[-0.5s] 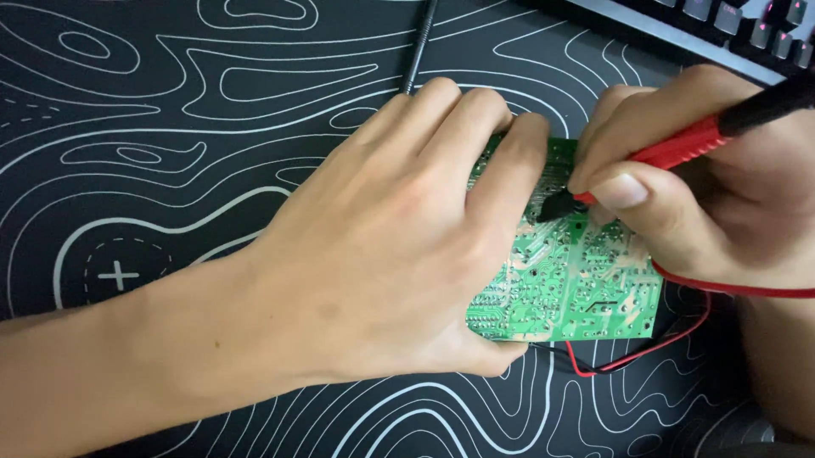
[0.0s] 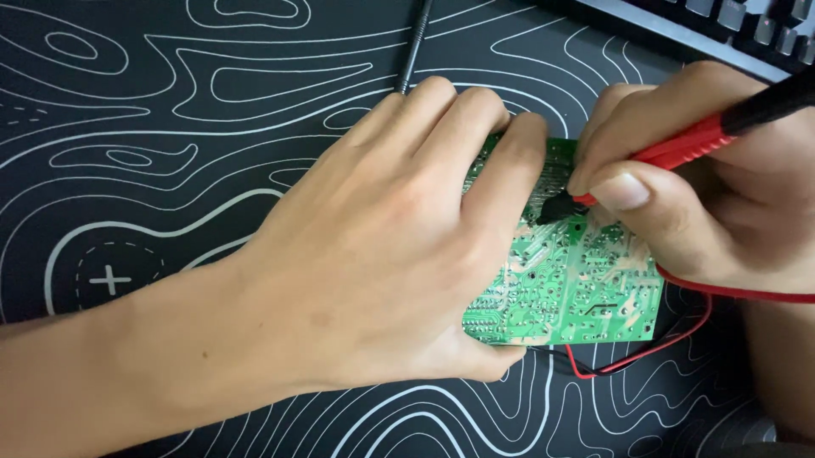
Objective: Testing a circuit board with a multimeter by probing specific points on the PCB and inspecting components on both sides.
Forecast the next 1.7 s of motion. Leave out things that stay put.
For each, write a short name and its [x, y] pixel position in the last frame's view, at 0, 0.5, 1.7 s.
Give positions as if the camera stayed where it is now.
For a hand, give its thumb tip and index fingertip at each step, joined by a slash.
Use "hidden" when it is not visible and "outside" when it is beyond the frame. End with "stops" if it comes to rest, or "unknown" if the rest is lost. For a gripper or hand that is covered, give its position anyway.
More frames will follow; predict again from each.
red and black multimeter probes: [675, 149] [673, 153] [627, 312]
right hand: [614, 181]/[576, 160] [613, 185]/[577, 162] [567, 263]/[555, 254]

